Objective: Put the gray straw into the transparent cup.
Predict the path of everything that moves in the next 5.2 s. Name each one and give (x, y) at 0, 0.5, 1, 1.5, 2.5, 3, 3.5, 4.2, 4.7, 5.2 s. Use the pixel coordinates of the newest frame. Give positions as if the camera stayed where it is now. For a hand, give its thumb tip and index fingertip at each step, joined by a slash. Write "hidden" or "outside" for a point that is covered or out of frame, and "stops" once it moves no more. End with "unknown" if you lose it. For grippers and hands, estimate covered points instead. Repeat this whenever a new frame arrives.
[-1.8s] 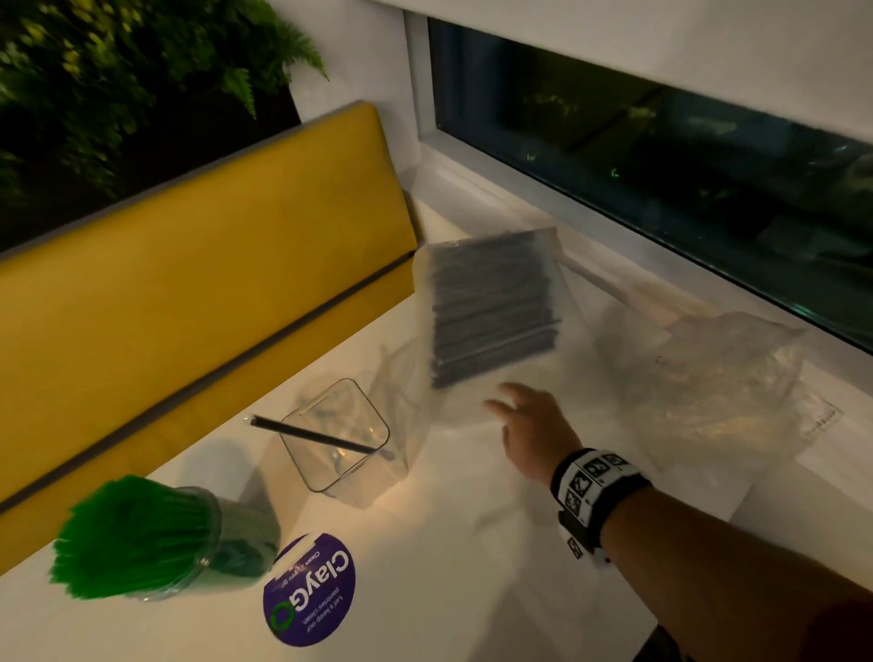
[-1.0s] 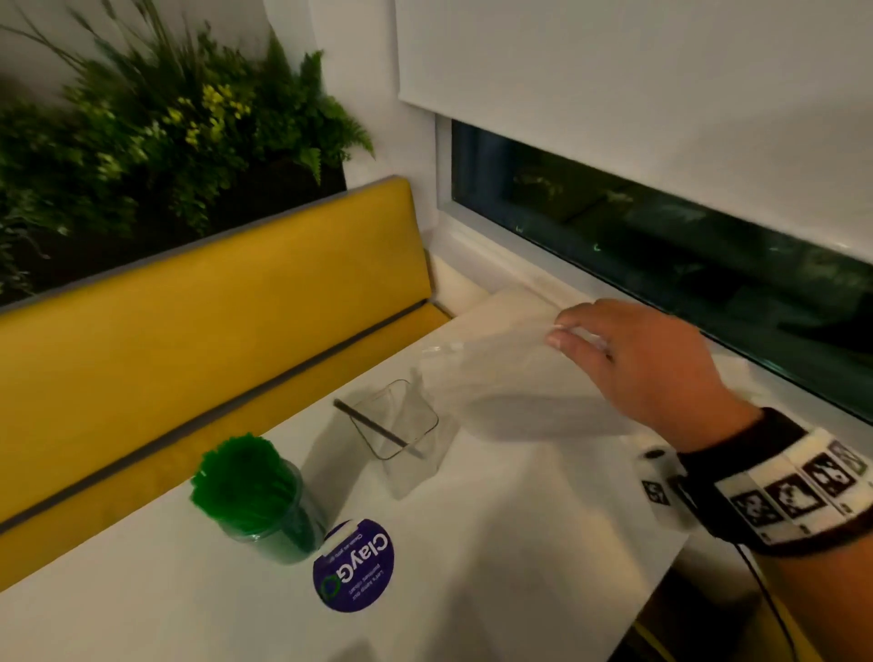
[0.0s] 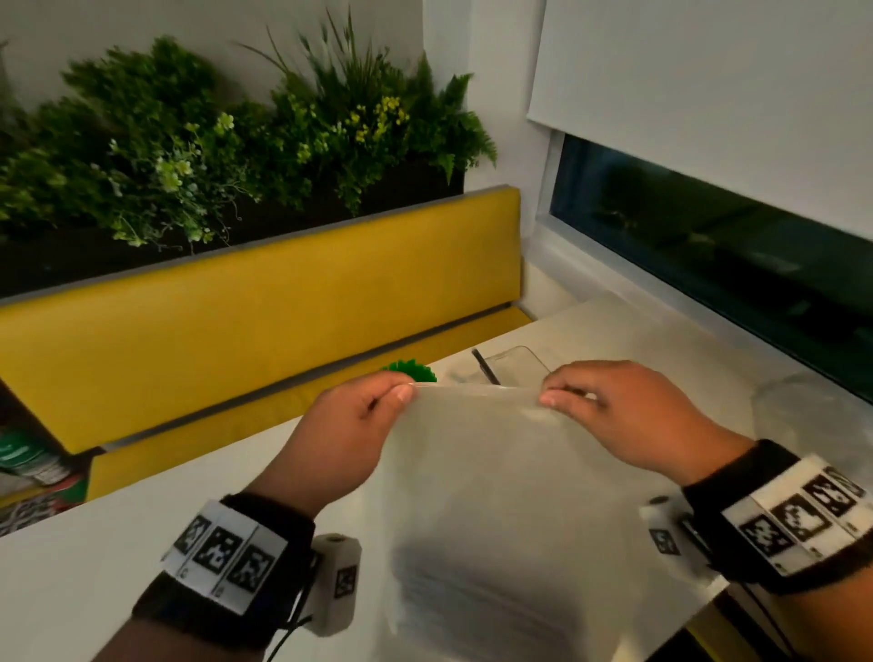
frosted plastic zip bag: (491, 519) (518, 487) (538, 505) (543, 468) (511, 535) (530, 532) (536, 554) (508, 542) stops
bunch of wrapped gray straws: hidden hidden hidden hidden hidden (552, 492) (566, 498) (505, 299) (503, 378) (503, 378)
left hand: (406, 386)/(424, 398) (428, 369)/(452, 382) (519, 441)/(526, 420) (554, 636)/(589, 618) (551, 537)/(538, 515) (553, 499)/(559, 485) (574, 504)/(577, 494) (543, 236)/(531, 225) (538, 339)/(506, 301) (560, 339)/(543, 311)
right hand: (541, 394)/(539, 403) (622, 404)/(597, 388) (578, 448)/(588, 437) (594, 346)/(597, 366) (545, 478)/(545, 434) (585, 444)/(583, 454) (562, 440)/(568, 435) (546, 413)/(538, 378) (539, 400)/(535, 393) (545, 406)/(551, 390)

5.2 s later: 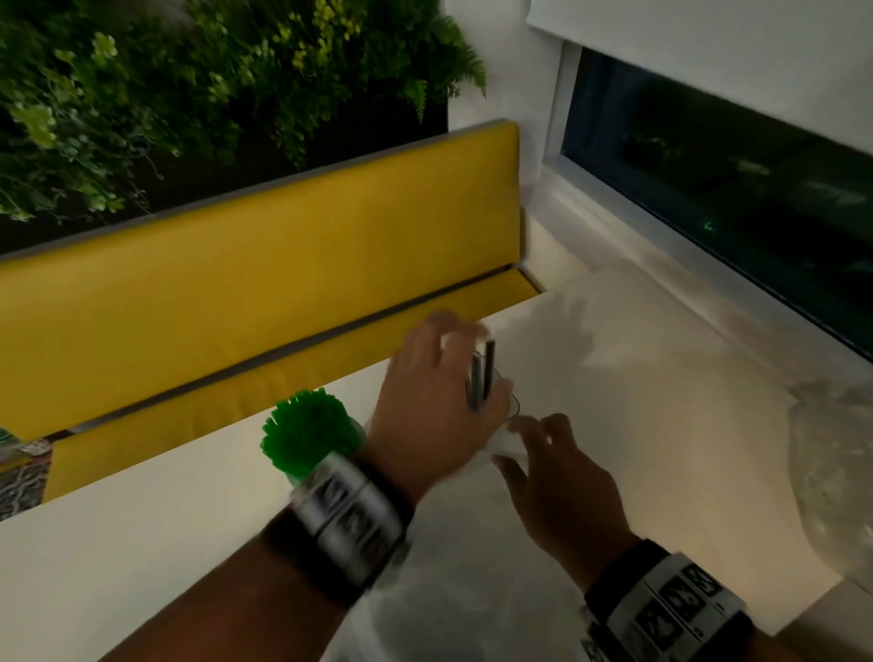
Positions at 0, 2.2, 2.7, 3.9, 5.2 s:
frosted plastic zip bag: (457, 580) (435, 616) (472, 646) (469, 574) (469, 574)
bunch of wrapped gray straws: hidden (494, 641) (500, 618) (467, 390) hidden
left hand: (508, 383)/(489, 337) (490, 609)/(487, 591) (503, 612)/(513, 594) (496, 370)/(412, 290) (505, 412)/(497, 355)
right hand: (494, 460)/(506, 434) outside/(438, 568) (476, 559)/(467, 561) (500, 432)/(500, 435) (498, 428)/(490, 422)

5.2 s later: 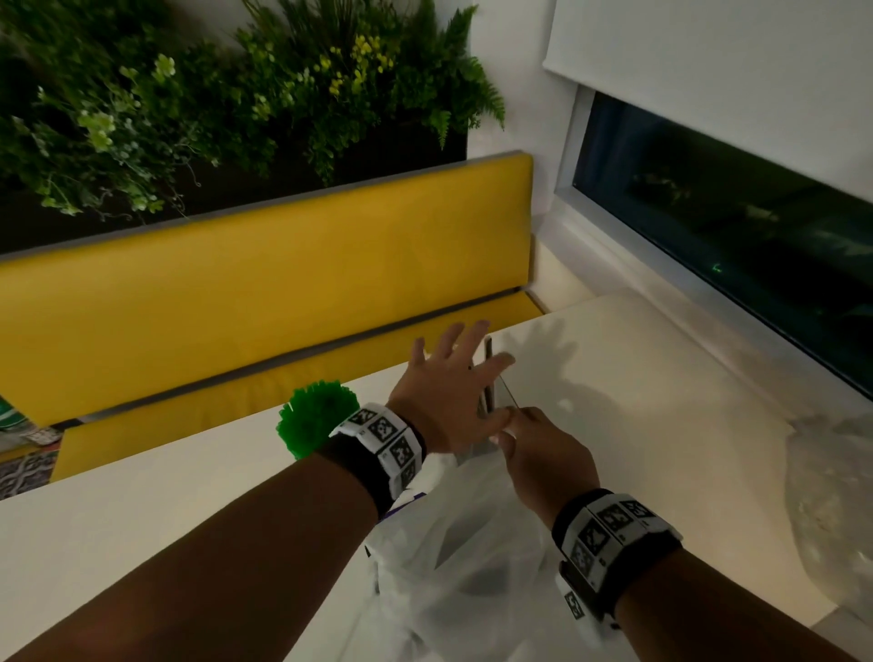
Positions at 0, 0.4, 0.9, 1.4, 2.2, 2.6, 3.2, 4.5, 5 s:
frosted plastic zip bag: (464, 560) (464, 560) (471, 625) outside outside outside (470, 583) stops
bunch of wrapped gray straws: hidden hidden hidden (497, 631) (487, 649) (484, 616) (411, 372) hidden hidden
left hand: (508, 412)/(503, 359) (500, 356)/(480, 316) (510, 613)/(527, 600) outside/(491, 620) (482, 651)/(476, 588) (499, 660)/(482, 609) (440, 343)/(434, 323) (528, 386)/(527, 344) (497, 536)/(505, 540)
right hand: (500, 429)/(493, 424) (500, 429)/(495, 426) (493, 560)/(517, 576) (459, 626)/(462, 633) (540, 603)/(514, 611) (553, 566)/(521, 565) (502, 485)/(524, 461) (493, 423)/(492, 417) (492, 476)/(516, 434)

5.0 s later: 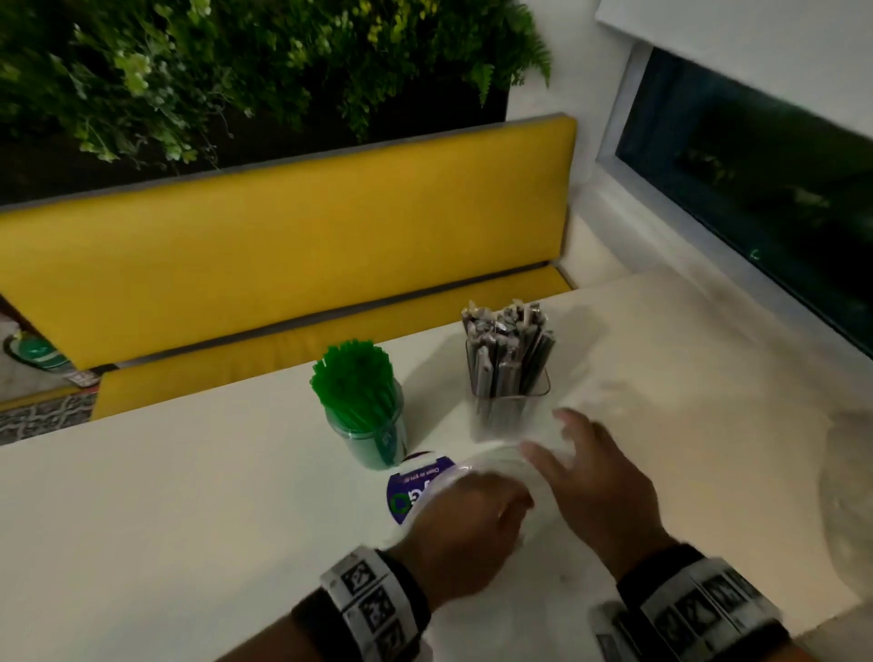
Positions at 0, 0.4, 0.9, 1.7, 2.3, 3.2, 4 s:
frosted plastic zip bag: (511, 573) (483, 602) (469, 637) (491, 585) (493, 511) stops
bunch of wrapped gray straws: hidden hidden (507, 598) (512, 583) (482, 431) (513, 334) hidden
left hand: (525, 502)/(532, 506) (527, 602)/(530, 569) (486, 617)/(489, 590) (503, 575)/(504, 588) (523, 393)/(533, 382) (548, 331)/(491, 245) (561, 340)/(541, 305)
right hand: (524, 444)/(549, 405) (520, 549)/(524, 566) (489, 582)/(484, 541) (547, 551)/(518, 513) (541, 458)/(552, 466) (539, 392)/(534, 393) (536, 387)/(536, 394)

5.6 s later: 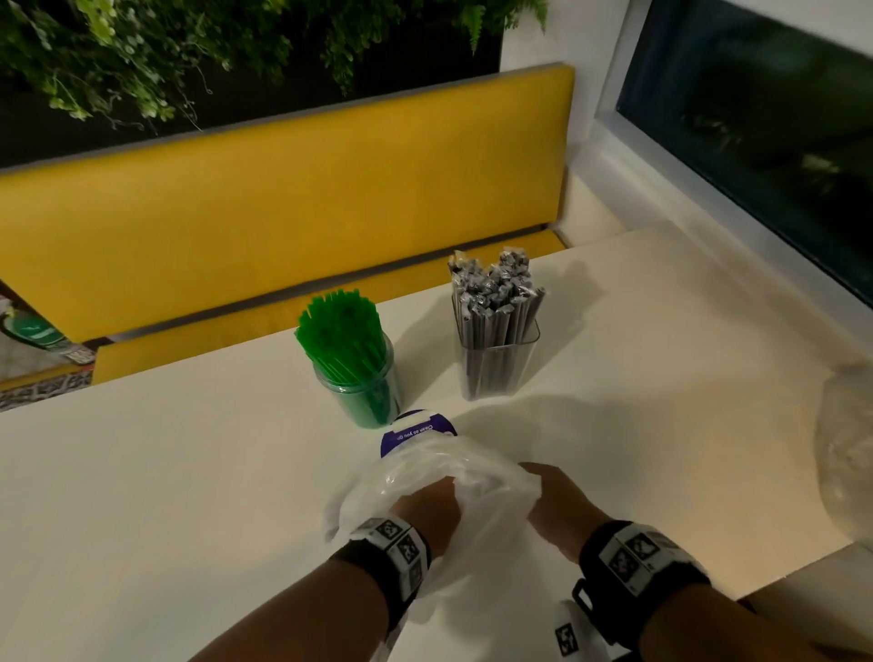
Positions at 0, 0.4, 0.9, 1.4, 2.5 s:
frosted plastic zip bag: (457, 505) (468, 477) (498, 442) (507, 475) (485, 482)
bunch of wrapped gray straws: hidden (461, 463) (422, 412) (394, 158) (498, 308)
left hand: (456, 508)/(453, 473) (463, 461)/(469, 462) (456, 404)/(461, 404) (432, 109)/(438, 93) (549, 166)/(507, 102)
right hand: (501, 500)/(493, 491) (526, 470)/(517, 448) (533, 476)/(527, 463) (597, 365)/(595, 357) (518, 347)/(523, 351)

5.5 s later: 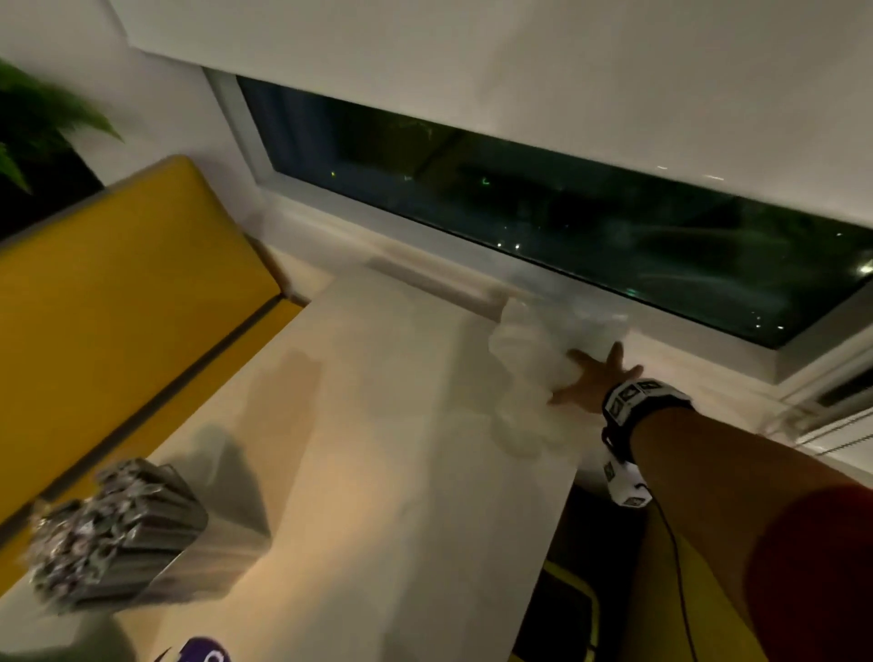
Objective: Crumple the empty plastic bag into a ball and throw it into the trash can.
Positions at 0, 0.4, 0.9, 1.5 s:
crumpled clear plastic bag: (589, 334) (565, 350) (513, 384) (334, 500)

